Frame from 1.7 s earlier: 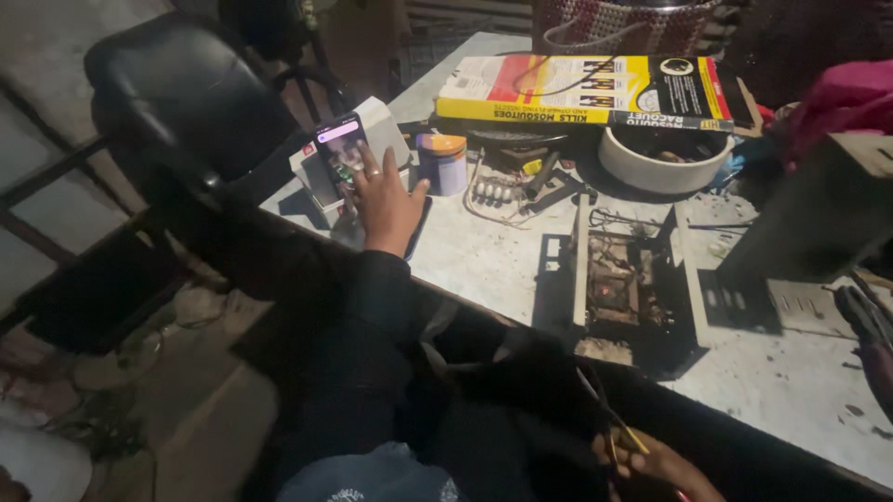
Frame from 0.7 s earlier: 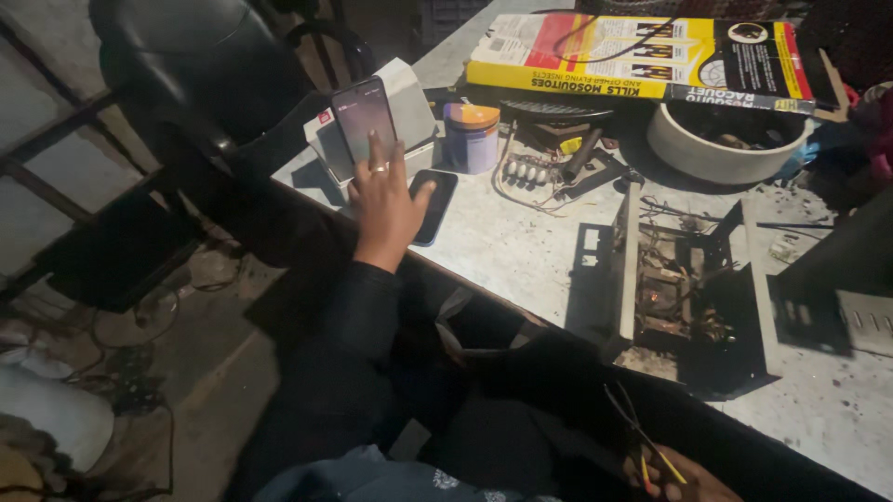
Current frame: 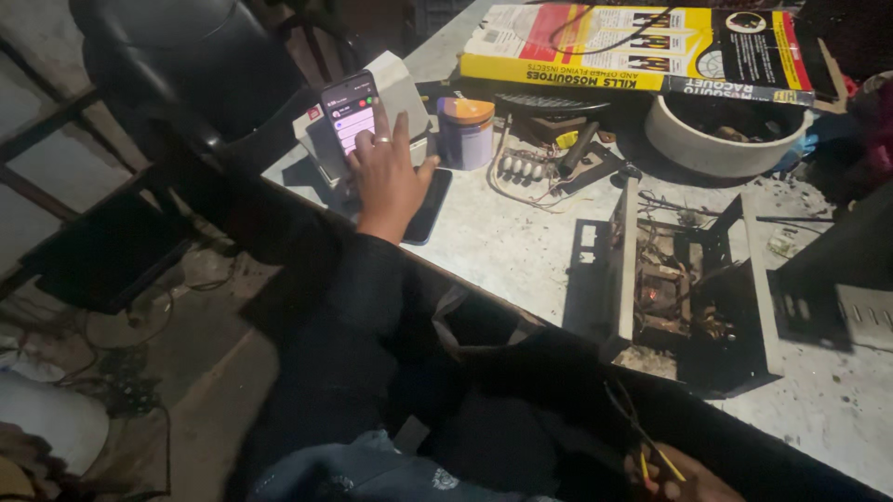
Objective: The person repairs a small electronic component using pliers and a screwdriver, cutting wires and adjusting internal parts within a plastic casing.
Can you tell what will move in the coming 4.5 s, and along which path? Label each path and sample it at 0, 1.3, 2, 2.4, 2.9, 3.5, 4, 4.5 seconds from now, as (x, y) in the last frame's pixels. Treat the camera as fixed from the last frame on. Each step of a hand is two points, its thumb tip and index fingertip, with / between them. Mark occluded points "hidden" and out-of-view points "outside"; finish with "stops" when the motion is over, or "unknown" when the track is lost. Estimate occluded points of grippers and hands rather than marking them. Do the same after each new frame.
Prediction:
long-nose pliers with yellow and red handles: (643, 439) (655, 468) (660, 472) (666, 471) (649, 453) (636, 429) (638, 420) (632, 442)
open beige casing with transformer and wires: (684, 286) (684, 286) (684, 286) (684, 286) (684, 286) (670, 302) (661, 296) (683, 308)
left hand: (435, 163)/(403, 114) (532, 297)/(512, 238) (428, 186)/(394, 135) (472, 252)/(447, 203) (650, 361)/(638, 289) (610, 329)/(609, 280) (594, 323)/(599, 276) (643, 367)/(656, 329)
right hand: (659, 477)/(635, 460) outside/(652, 476) outside/(662, 482) outside/(670, 487) outside/(651, 457) (619, 460)/(609, 443) (641, 454)/(603, 451) (610, 478)/(607, 452)

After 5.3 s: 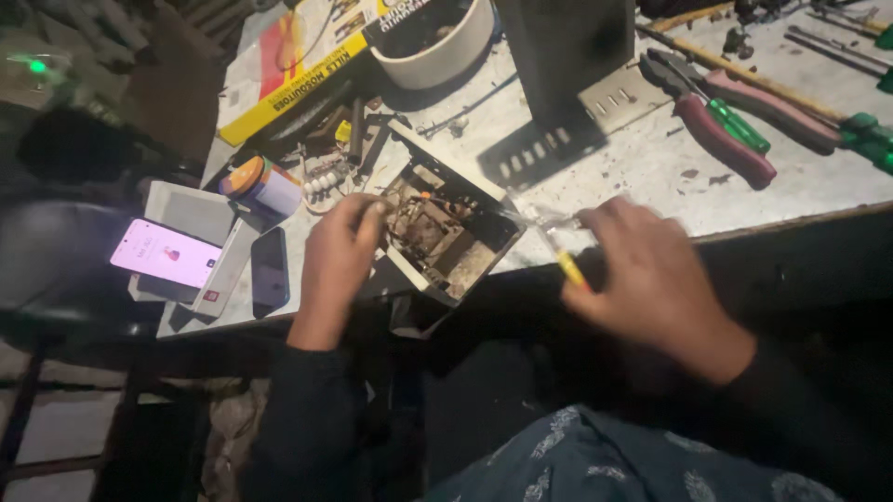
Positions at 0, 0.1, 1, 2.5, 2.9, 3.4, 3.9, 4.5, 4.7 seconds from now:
long-nose pliers with yellow and red handles: (561, 255) (585, 224) (600, 170) (640, 189) (625, 207) (661, 179) hidden hidden hidden
open beige casing with transformer and wires: (441, 226) (443, 222) (434, 212) (436, 225) (427, 230) (425, 233) (423, 232) (411, 238) (416, 237)
left hand: (384, 206)/(379, 201) (384, 210)/(371, 197) (378, 228)/(380, 222) (383, 220)/(381, 215) (402, 253)/(391, 229) (373, 218)/(373, 202) (368, 214)/(372, 210) (362, 216)/(365, 206) (370, 218)/(373, 208)
right hand: (570, 292)/(583, 219) (588, 255)/(605, 191) (510, 264)/(484, 244) (690, 224)/(652, 156) (700, 233)/(643, 169) (703, 208)/(657, 134) (518, 207)/(451, 164) (427, 196)/(424, 192) (421, 227)/(423, 213)

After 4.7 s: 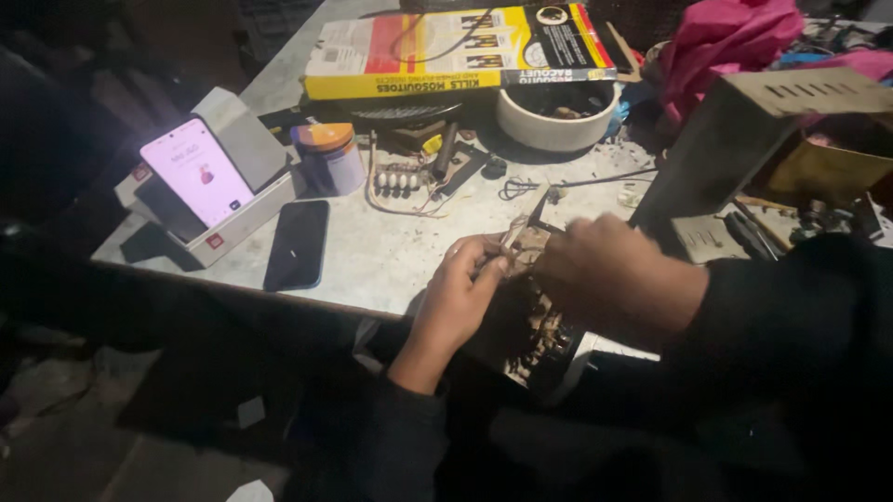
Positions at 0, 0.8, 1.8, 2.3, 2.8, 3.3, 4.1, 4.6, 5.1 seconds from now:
long-nose pliers with yellow and red handles: hidden (566, 267) (613, 358) (640, 410) (706, 450) (676, 442) (695, 418) (682, 432) outside
open beige casing with transformer and wires: (537, 300) (533, 306) (549, 321) (588, 378) (634, 396) (632, 391) (585, 355) (570, 349) (536, 335)
left hand: (502, 261)/(500, 251) (498, 269)/(495, 244) (503, 348)/(496, 333) (532, 373)/(502, 355) (569, 396)/(516, 345) (551, 398)/(537, 360) (525, 341)/(493, 311) (517, 333)/(483, 308) (486, 316)/(456, 300)
right hand: (568, 296)/(569, 282) (572, 287)/(559, 275) (611, 335)/(589, 273) (666, 455)/(641, 356) outside/(729, 399) (693, 497)/(678, 415) (699, 475)/(708, 383) (690, 484)/(678, 396) outside/(832, 454)

